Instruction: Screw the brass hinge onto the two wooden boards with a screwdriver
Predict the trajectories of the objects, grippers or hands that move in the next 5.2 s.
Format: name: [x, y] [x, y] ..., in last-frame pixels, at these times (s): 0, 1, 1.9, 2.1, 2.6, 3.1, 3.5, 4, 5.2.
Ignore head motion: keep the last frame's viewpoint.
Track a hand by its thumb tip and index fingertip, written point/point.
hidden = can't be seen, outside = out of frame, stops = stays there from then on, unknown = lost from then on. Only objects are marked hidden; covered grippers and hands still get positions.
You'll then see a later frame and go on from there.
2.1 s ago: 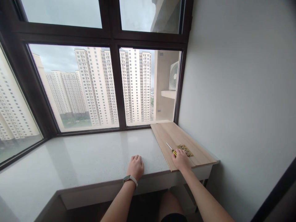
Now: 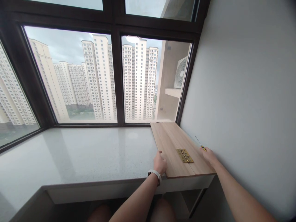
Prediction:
yellow and black screwdriver: [202, 146] [194, 145] [165, 147] [165, 147] [165, 146] [163, 146] [161, 145] [162, 146] [146, 143]
wooden boards with brass hinge: [176, 146] [170, 147] [141, 149] [141, 150] [141, 149] [140, 148] stops
left hand: [165, 159]/[162, 152] [153, 155]/[151, 151] [121, 157]/[119, 153] [120, 157]/[119, 153] [119, 158]/[118, 154] [118, 156]/[118, 152] [119, 155]/[119, 152] [118, 157]/[119, 156] [132, 161]/[133, 159]
right hand: [200, 148]/[201, 152] [192, 146]/[192, 149] [164, 147]/[164, 150] unknown

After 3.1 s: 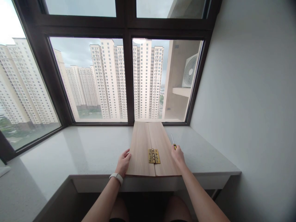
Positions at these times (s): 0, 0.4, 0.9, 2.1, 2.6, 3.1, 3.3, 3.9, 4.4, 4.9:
yellow and black screwdriver: [174, 145] [172, 144] [173, 145] [159, 141] [157, 143] [151, 140] stops
left hand: [132, 153]/[131, 149] [132, 152]/[131, 149] [131, 154]/[132, 153] [145, 157]/[146, 156] [145, 158]/[146, 158] [145, 159]/[147, 159] [147, 154]/[148, 146] [149, 138]/[154, 135] [150, 137]/[154, 133] [151, 137]/[153, 132]
right hand: [174, 146]/[173, 148] [172, 145]/[172, 148] [172, 146]/[173, 148] [161, 139]/[160, 139] [158, 142]/[157, 142] [147, 140]/[149, 136] [147, 139]/[150, 139] [151, 156]/[155, 147] [150, 161]/[154, 149] [150, 161]/[155, 149]

